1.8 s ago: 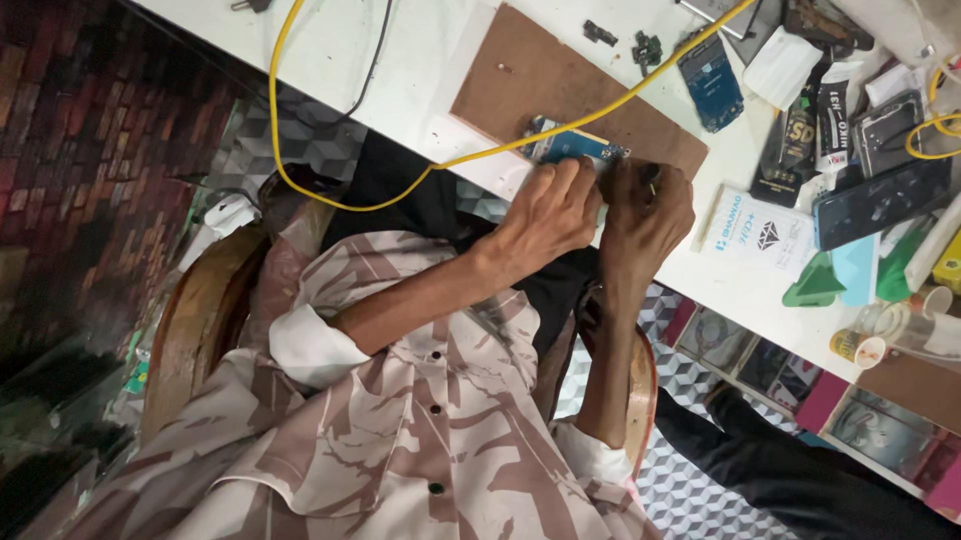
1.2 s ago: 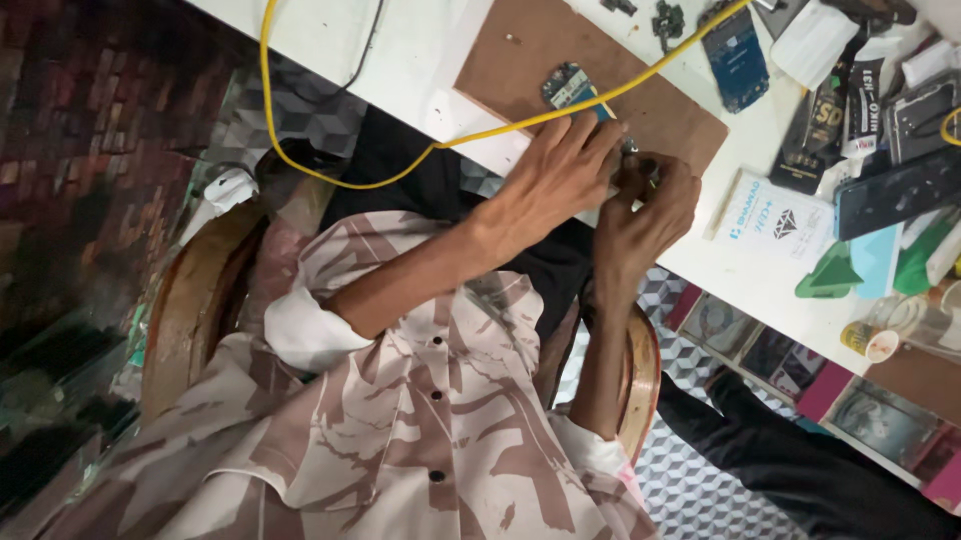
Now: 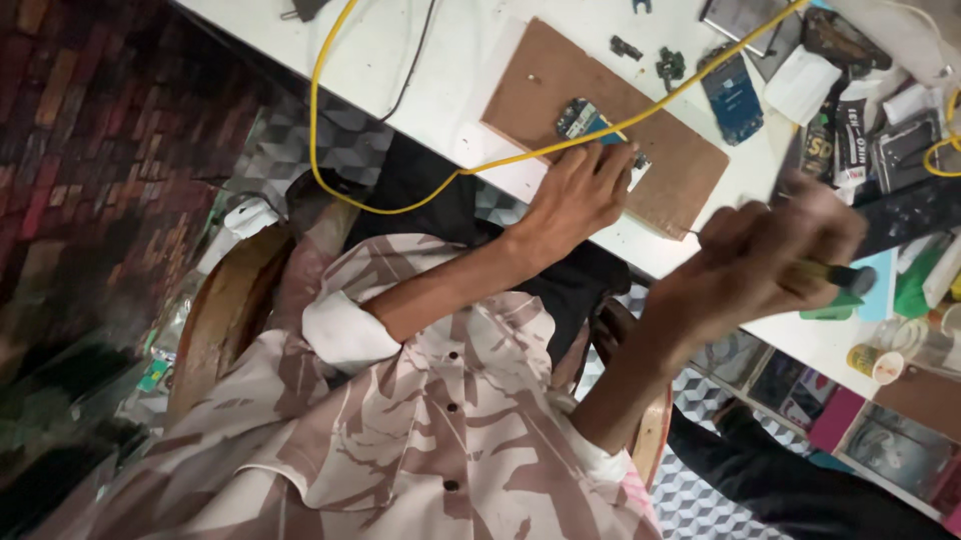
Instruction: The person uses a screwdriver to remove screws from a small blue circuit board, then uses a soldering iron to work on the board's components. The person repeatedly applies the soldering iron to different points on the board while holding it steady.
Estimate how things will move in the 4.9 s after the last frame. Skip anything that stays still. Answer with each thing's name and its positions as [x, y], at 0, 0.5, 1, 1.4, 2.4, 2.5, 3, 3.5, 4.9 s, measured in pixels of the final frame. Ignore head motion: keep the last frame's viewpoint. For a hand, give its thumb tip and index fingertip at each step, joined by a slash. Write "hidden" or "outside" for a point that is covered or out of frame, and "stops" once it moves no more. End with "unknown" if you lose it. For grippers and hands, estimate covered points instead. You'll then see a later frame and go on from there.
small blue circuit board: [604, 139] [599, 152] [594, 145] [595, 153] [653, 213] [672, 249] [741, 399] [737, 402] [691, 406]
black and green screwdriver: [796, 266] [740, 238] [694, 207] [696, 214] [718, 321] [743, 344] [788, 519] [777, 523] [710, 499]
left hand: [601, 188]/[620, 156] [599, 181]/[626, 144] [611, 186]/[625, 143] [592, 183]/[625, 148] [651, 220]/[682, 203] [674, 263]/[691, 240] [716, 403]/[776, 349] [719, 412]/[771, 357] [715, 428]/[756, 375]
right hand: [810, 193]/[788, 201] [805, 257]/[745, 204] [722, 191]/[676, 189] [713, 186]/[681, 188] [733, 337]/[752, 296] [749, 363]/[771, 324] [794, 526]/[814, 496] outside/[786, 518] [711, 489]/[735, 490]

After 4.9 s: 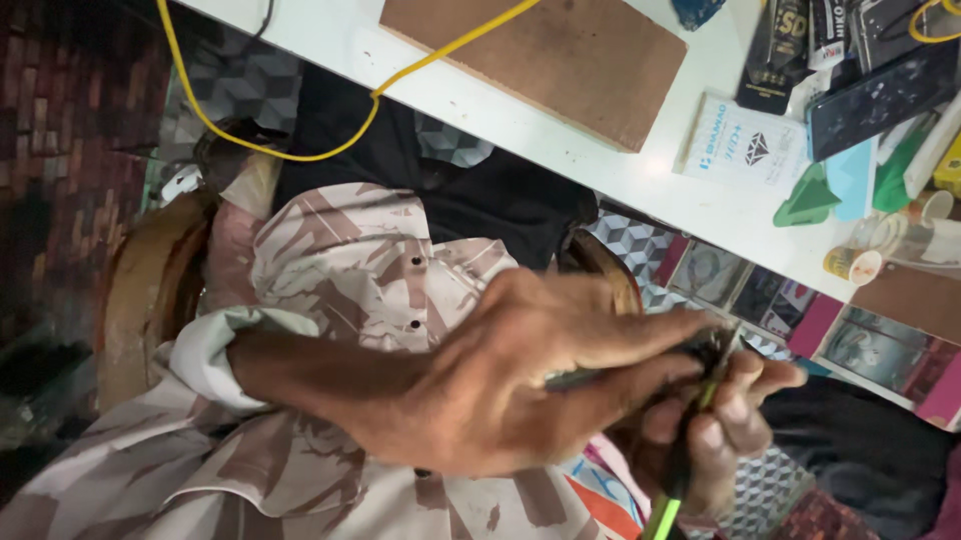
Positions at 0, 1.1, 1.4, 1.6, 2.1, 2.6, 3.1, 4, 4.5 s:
small blue circuit board: [646, 360] [612, 330] [605, 345] [601, 344] [613, 353] [621, 358] [624, 352] [579, 333] [575, 316]
black and green screwdriver: [683, 450] [766, 438] [769, 435] [781, 433] [734, 455] [722, 459] [785, 463] [710, 432] [723, 370]
left hand: [676, 382]/[721, 315] [626, 345]/[669, 277] [623, 338]/[650, 290] [634, 330]/[656, 289] [639, 346]/[679, 301] [650, 373]/[695, 307] [641, 361]/[664, 304] [590, 340]/[622, 286] [534, 320]/[622, 273]
right hand: [685, 439]/[710, 439] [757, 469]/[769, 423] [746, 442]/[777, 393] [728, 441]/[783, 408] [669, 389]/[747, 432] [697, 406]/[771, 464] [721, 438]/[783, 437] [694, 423]/[702, 395] [714, 387]/[709, 349]

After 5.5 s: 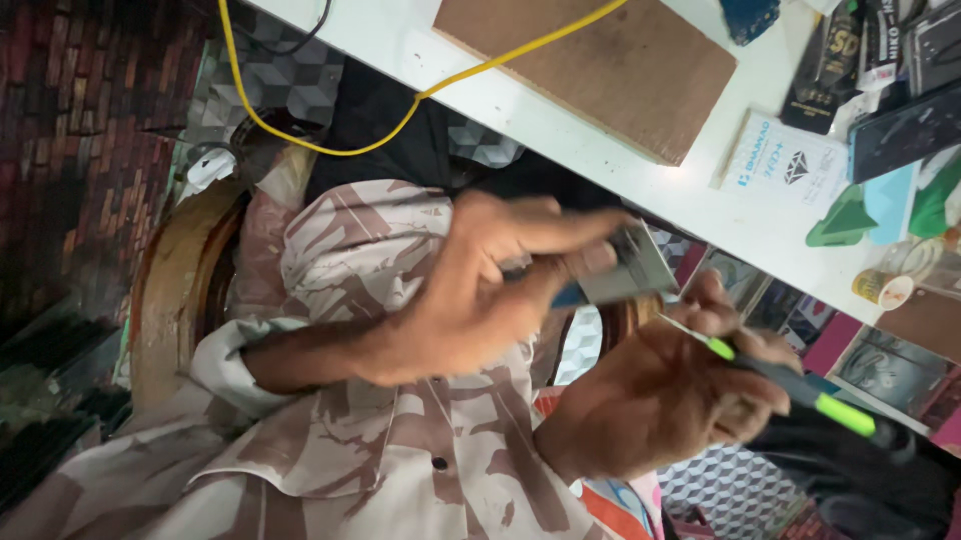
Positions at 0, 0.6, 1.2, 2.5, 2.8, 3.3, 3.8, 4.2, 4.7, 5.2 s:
small blue circuit board: [589, 276] [625, 246] [641, 231] [683, 308] [660, 314] [672, 342] [695, 308] [680, 321] [730, 338] [690, 238]
black and green screwdriver: [788, 384] [738, 319] [693, 297] [731, 370] [745, 358] [667, 430] [775, 406] [777, 418] [759, 442] [741, 323]
left hand: [608, 244]/[619, 186] [624, 225]/[613, 187] [630, 221]/[609, 206] [627, 236]/[621, 212] [618, 244]/[611, 200] [642, 320]/[639, 277] [376, 180]/[396, 180] [504, 194]/[449, 128] [706, 289]/[707, 282] [607, 246]/[609, 220]
right hand: [734, 378]/[734, 364] [709, 283]/[700, 247] [635, 263]/[657, 252] [649, 281]/[710, 297] [648, 272]/[671, 279] [642, 313]/[653, 333] [718, 315]/[736, 324] [691, 313]/[678, 320] [684, 318]/[671, 333] [691, 231]/[688, 239]

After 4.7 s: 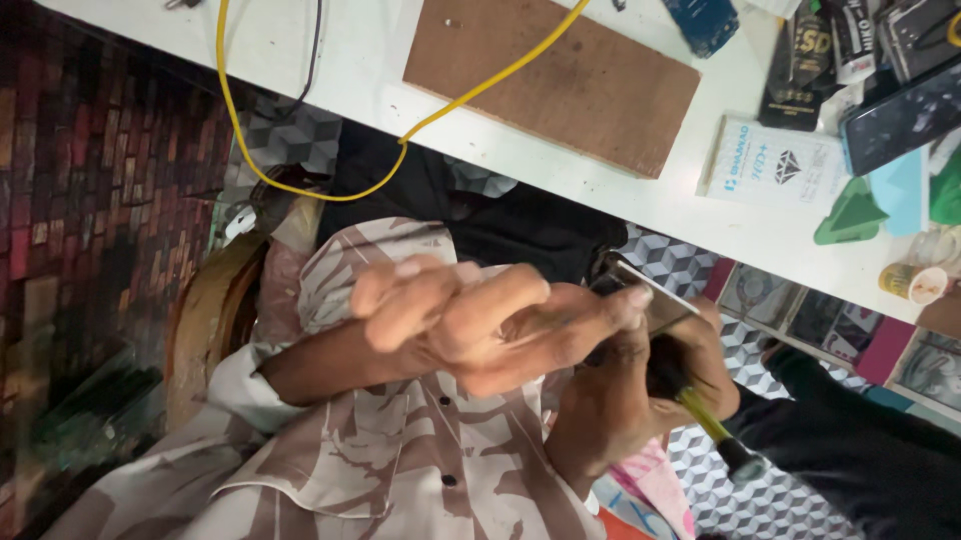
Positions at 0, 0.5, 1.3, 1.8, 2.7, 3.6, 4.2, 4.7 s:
small blue circuit board: [638, 307] [632, 231] [588, 66] [564, 70] [576, 70] stops
black and green screwdriver: [698, 408] [685, 298] [638, 124] [696, 167] [560, 231] [724, 56] [726, 71] [726, 71]
tiny metal component: [449, 23] [449, 23] [449, 23] [449, 23] [449, 23] [569, 123] [648, 189] [667, 181]
left hand: [647, 275]/[627, 264] [579, 252]/[578, 227] [562, 134]/[582, 94] [541, 129]/[549, 88] [563, 329]/[569, 274] [402, 23]/outside [629, 197]/[636, 182] [626, 209]/[655, 192]
right hand: [653, 310]/[644, 325] [659, 229]/[657, 237] [635, 118]/[623, 119] [725, 164]/[693, 157] [526, 228]/[541, 238] [723, 53]/[752, 32] [652, 206]/[652, 181] [653, 205]/[669, 191]

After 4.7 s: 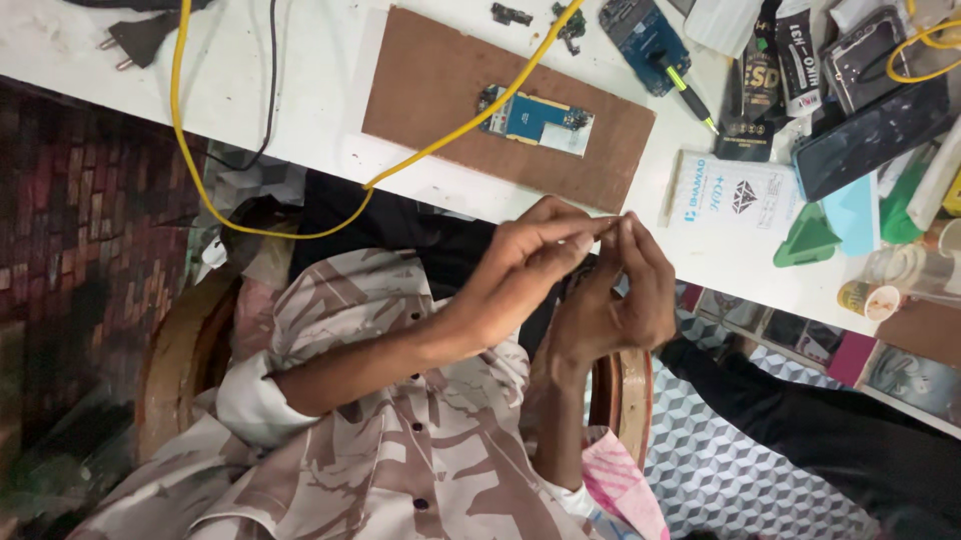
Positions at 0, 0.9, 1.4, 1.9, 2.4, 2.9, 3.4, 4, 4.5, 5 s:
small blue circuit board: [536, 120] [520, 168] [533, 273] [447, 327] [418, 308] [418, 296] [428, 315] [439, 314] [443, 301] [471, 297]
left hand: [588, 242]/[617, 223] [534, 202]/[554, 174] [554, 326]/[574, 312] [519, 357]/[520, 337] [515, 359]/[499, 330] [517, 357]/[493, 324] [506, 359]/[477, 337] [496, 378]/[457, 362] [512, 376]/[452, 358] [517, 365]/[462, 365]
right hand: [617, 234]/[630, 221] [601, 230]/[610, 218] [648, 333]/[669, 331] [633, 407]/[628, 350] [638, 342]/[622, 335] [639, 395]/[606, 352] [613, 398]/[599, 337] [610, 377]/[599, 342] [602, 348]/[606, 351] [620, 360]/[635, 358]

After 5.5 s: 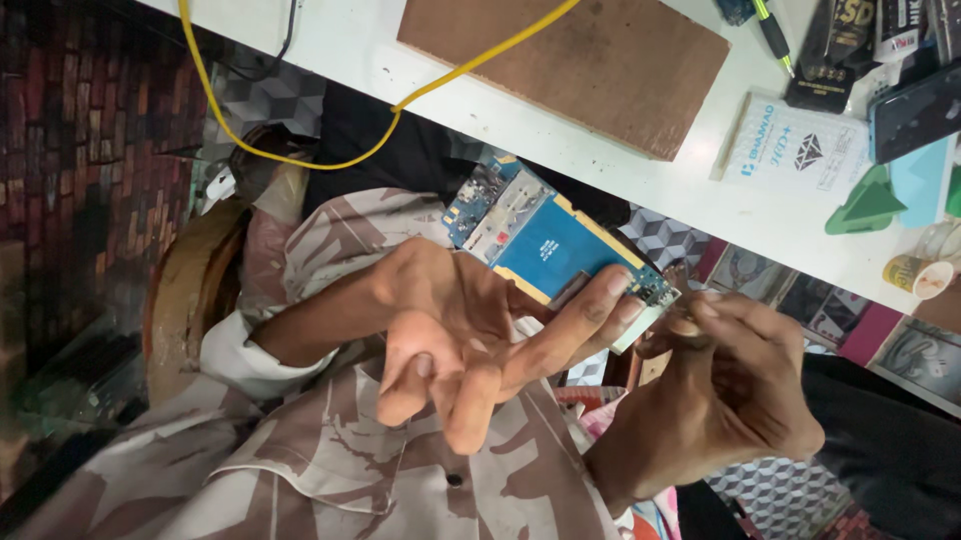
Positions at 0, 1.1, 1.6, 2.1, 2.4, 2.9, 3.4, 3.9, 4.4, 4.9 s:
small blue circuit board: [556, 251] [575, 292] [559, 330] [589, 245] [604, 148] [570, 99] [581, 78] [579, 80] [575, 74] [614, 113]
left hand: [595, 366]/[543, 310] [554, 324]/[544, 288] [702, 372]/[677, 407] [624, 240]/[635, 232] [608, 183]/[635, 163] [592, 146]/[615, 117] [582, 147]/[610, 121] [581, 144]/[612, 117] [575, 143]/[615, 118] [578, 303]/[591, 292]
right hand: [705, 303]/[706, 307] [713, 392]/[704, 381] [701, 362]/[713, 374] [707, 290]/[713, 277] [679, 190]/[687, 180] [656, 121]/[652, 116] [665, 123]/[657, 99] [664, 118]/[657, 92] [710, 91]/[714, 85] unknown

